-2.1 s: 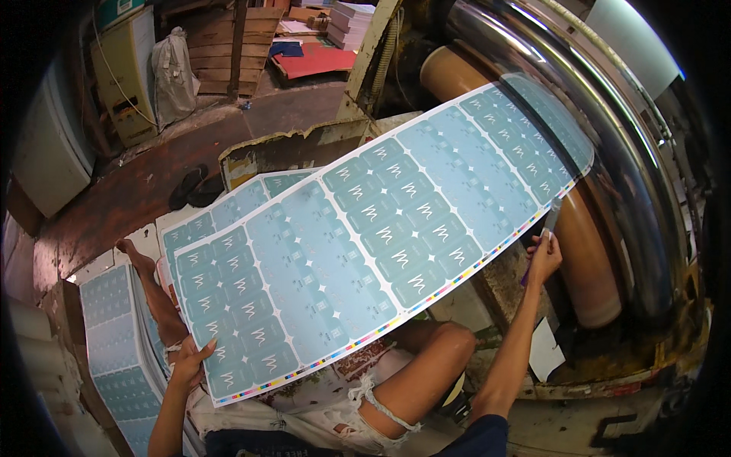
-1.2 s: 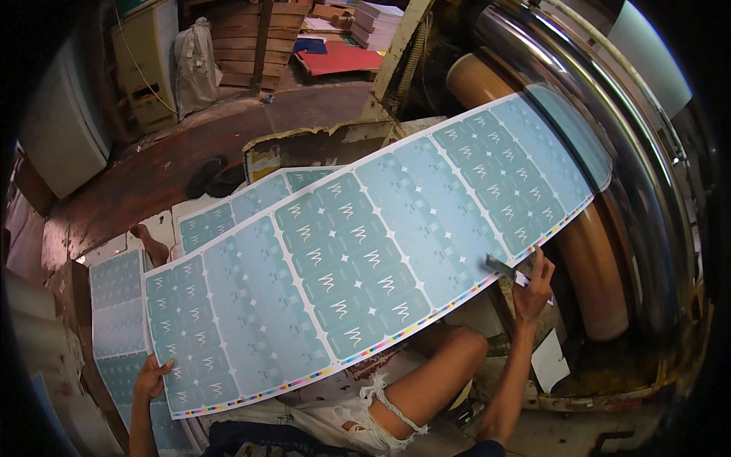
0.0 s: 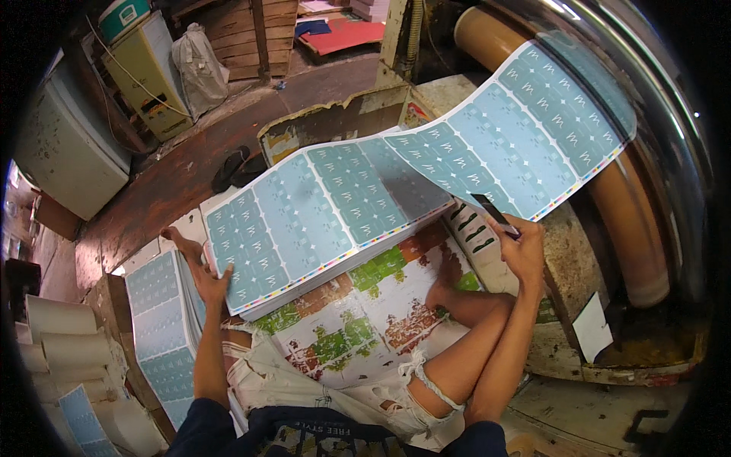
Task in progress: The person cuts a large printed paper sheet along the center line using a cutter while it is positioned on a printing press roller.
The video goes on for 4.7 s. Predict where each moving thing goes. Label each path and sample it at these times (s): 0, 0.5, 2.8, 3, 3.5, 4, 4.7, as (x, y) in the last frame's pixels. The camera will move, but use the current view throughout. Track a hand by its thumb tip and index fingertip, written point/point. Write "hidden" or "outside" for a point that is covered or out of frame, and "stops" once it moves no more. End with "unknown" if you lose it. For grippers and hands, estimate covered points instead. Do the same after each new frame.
purple-handled cutter knife: (498, 217) (492, 215) (589, 153) (584, 146) (573, 154) (489, 196) (478, 218)
teal printed sheet: (320, 215) (343, 140) (343, 140) (343, 140) hidden hidden hidden
teal printed sheet: (520, 146) (512, 147) (428, 204) (409, 214) (308, 226) (296, 220) (299, 208)
teal printed sheet: hidden hidden (573, 80) (572, 95) (559, 98) (486, 128) (476, 150)
left hand: (233, 271)/(209, 259) (270, 305)/(234, 271) (279, 311)/(272, 297) (257, 319)/(247, 307) (193, 315)/(187, 307) (202, 276)/(193, 268) (350, 258)/(342, 222)
right hand: (496, 225)/(492, 211) (477, 222)/(476, 222) (600, 163)/(599, 135) (597, 163)/(588, 145) (578, 175)/(570, 153) (476, 210)/(478, 199) (458, 239)/(464, 241)

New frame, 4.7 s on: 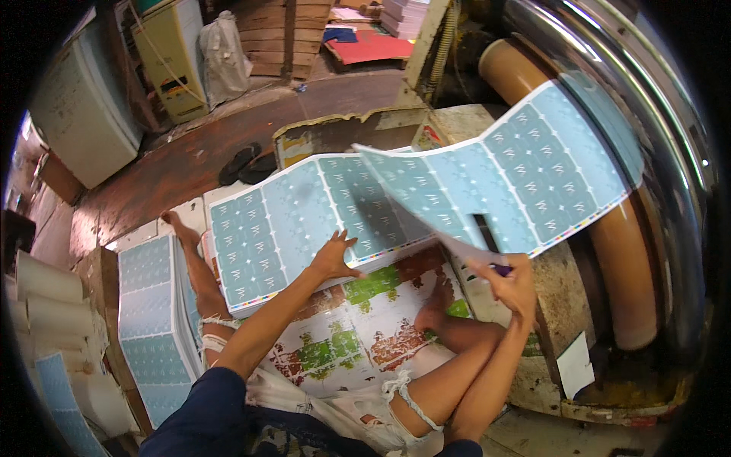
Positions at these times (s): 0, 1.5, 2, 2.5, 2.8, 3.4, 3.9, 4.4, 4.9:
purple-handled cutter knife: (492, 248) (599, 208) (609, 185) (602, 207) (528, 225) (499, 230) (453, 266) (424, 272) (578, 232)
teal printed sheet: (503, 189) (570, 173) (543, 171) (330, 257) (296, 244) (327, 217) stops
teal printed sheet: hidden (596, 135) (604, 125) (575, 146) (538, 171) (520, 180) (513, 186) (488, 204) (453, 215)
left hand: (362, 272)/(358, 237) (360, 277)/(349, 265) (350, 283)/(338, 270) (186, 322)/(182, 309) (203, 290)/(201, 281) (300, 266)/(289, 236) (376, 256)/(375, 244) (366, 281)/(361, 269) (320, 293)/(315, 281)
right hand: (473, 265)/(477, 267) (603, 205)/(600, 204) (611, 195)/(615, 176) (586, 217)/(588, 204) (522, 238)/(521, 222) (490, 251)/(492, 262) (454, 293)/(471, 298) (437, 290)/(443, 297) (576, 229)/(565, 230)

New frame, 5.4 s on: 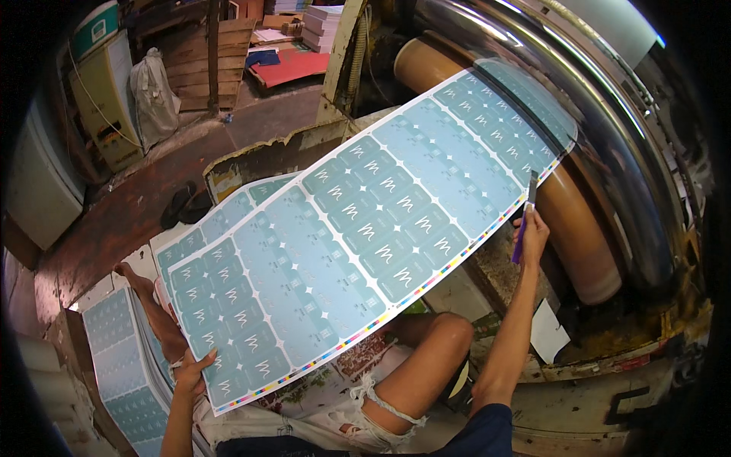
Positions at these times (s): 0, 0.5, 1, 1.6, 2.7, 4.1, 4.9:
purple-handled cutter knife: (527, 215) (514, 218) (487, 162) (429, 253) (518, 346) (511, 335) (539, 200)
teal printed sheet: (343, 246) (317, 271) (251, 269) (255, 256) (214, 270) stops
teal printed sheet: (500, 126) (497, 137) (452, 124) (411, 183) (385, 221) (386, 221) (360, 225)
left hand: (215, 354)/(211, 339) (194, 371)/(190, 357) (153, 366)/(147, 358) (174, 312)/(165, 304) (301, 255)/(292, 241) (231, 310)/(224, 300) (196, 330)/(189, 315)
right hand: (530, 206)/(521, 207) (524, 226)/(528, 200) (493, 186)/(484, 172) (439, 264)/(430, 246) (482, 332)/(472, 332) (495, 333)/(492, 341) (540, 195)/(535, 191)

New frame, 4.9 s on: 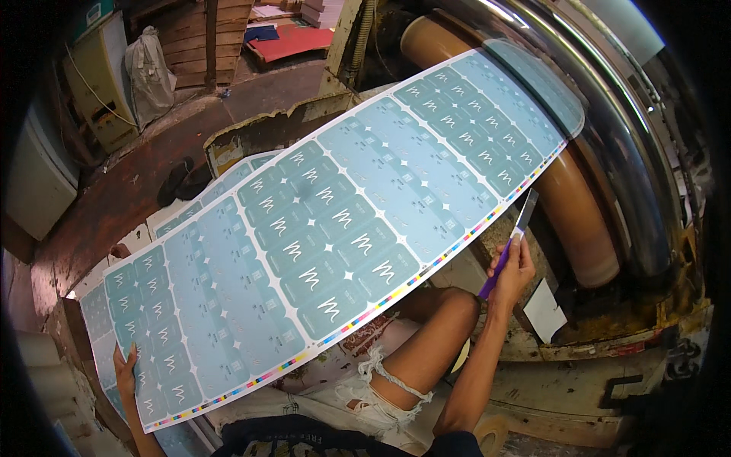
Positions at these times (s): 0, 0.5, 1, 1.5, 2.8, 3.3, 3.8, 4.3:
purple-handled cutter knife: (513, 242) (531, 231) (472, 260) (259, 384) (383, 353) (458, 288) (437, 283) (417, 270)
teal printed sheet: (291, 263) (287, 274) (185, 315) (171, 294) (95, 306) (95, 306) (95, 306) hidden
teal printed sheet: (485, 120) (488, 127) (458, 144) (295, 254) (244, 289) (230, 303) (227, 326) (211, 322)
teal printed sheet: hidden hidden hidden hidden (452, 151) (430, 175) (423, 185) (393, 196)
left hand: (131, 351)/(128, 333) (119, 367)/(114, 352) (94, 388)/(93, 374) (110, 313)/(107, 305) (155, 347)/(153, 334) (139, 365)/(138, 353) (126, 378)/(125, 367) (101, 376)/(97, 367)
right hand: (514, 236)/(509, 231) (516, 244)/(532, 231) (474, 272)/(469, 247) (272, 394)/(253, 367) (385, 349)/(381, 341) (463, 274)/(457, 273) (451, 292)/(452, 263) (433, 291)/(417, 270)

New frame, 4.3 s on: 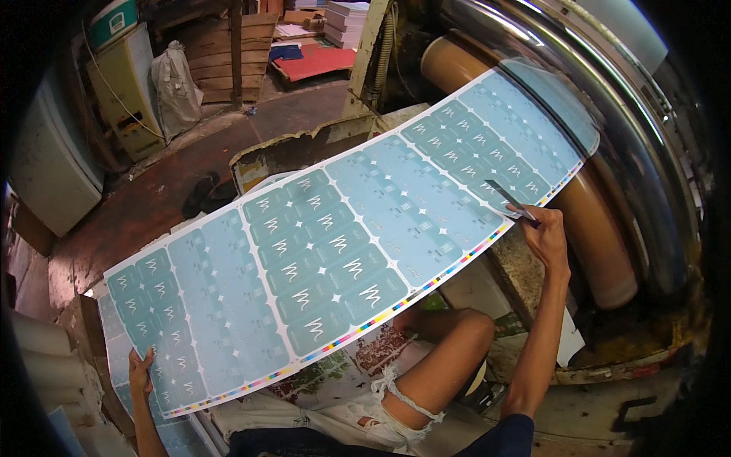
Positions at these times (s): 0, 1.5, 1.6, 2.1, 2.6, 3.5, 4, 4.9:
purple-handled cutter knife: (514, 206) (362, 333) (346, 341) (557, 355) (516, 360) (542, 219) (544, 222) (439, 194)
teal printed sheet: (297, 274) (236, 249) (236, 249) (236, 249) hidden hidden hidden hidden
teal printed sheet: (493, 143) (445, 183) (447, 184) (411, 209) (383, 212) (340, 238) (332, 256) (280, 237)
teal printed sheet: hidden hidden hidden hidden hidden (509, 110) (515, 123) (488, 166)
left hand: (148, 351)/(143, 341) (231, 333)/(189, 284) (260, 307)/(238, 275) (269, 277)/(266, 264) (215, 295)/(214, 281) (174, 335)/(169, 318) (162, 363)/(159, 346) (165, 294)/(160, 285)
right hand: (528, 224)/(515, 205) (390, 346)/(380, 300) (379, 356)/(364, 308) (549, 330)/(538, 337) (498, 350)/(500, 352) (548, 203)/(542, 201) (539, 219)/(550, 200) (445, 213)/(438, 200)

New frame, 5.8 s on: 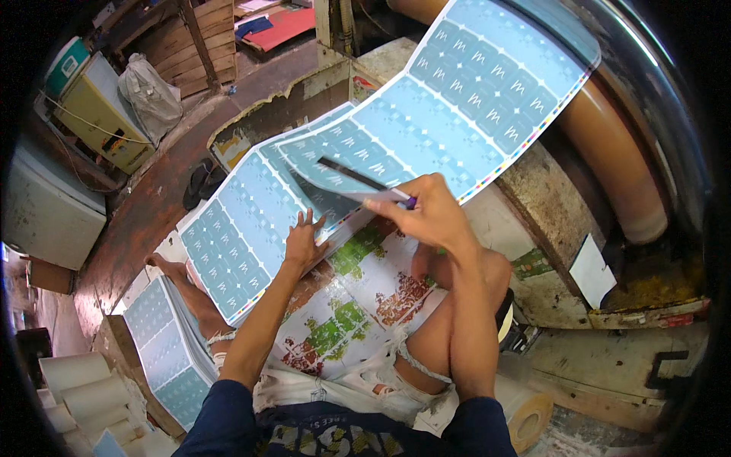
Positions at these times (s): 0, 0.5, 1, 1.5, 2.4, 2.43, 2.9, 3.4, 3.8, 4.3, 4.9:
purple-handled cutter knife: (377, 186) (338, 246) (517, 251) (537, 182) (524, 161) (518, 163) (527, 135) (466, 186) (378, 211) (307, 277) (520, 143)
teal printed sheet: (445, 126) (391, 162) (326, 189) (329, 204) (337, 245) (332, 247) (284, 271) (272, 231) (258, 229) (224, 229) (224, 229)
teal printed sheet: hidden hidden (484, 28) (486, 49) (498, 69) (494, 71) (466, 71) (438, 96) (428, 128) (409, 151) (398, 164)
left hand: (326, 242)/(322, 217) (268, 255)/(271, 248) (193, 288)/(196, 273) (214, 337)/(208, 324) (206, 377)/(204, 367) (206, 380)/(202, 369) (173, 391)/(168, 384) (192, 312)/(188, 306) (217, 288)/(179, 273) (249, 282)/(257, 267) (277, 293)/(273, 279)
right hand: (377, 209)/(378, 203) (352, 265)/(348, 268) (509, 248)/(482, 244) (545, 159)/(535, 159) (538, 165)/(523, 137) (537, 167)/(520, 139) (522, 159)/(508, 142) (465, 208)/(454, 184) (386, 217)/(375, 204) (328, 279)/(329, 274) (522, 133)/(511, 128)

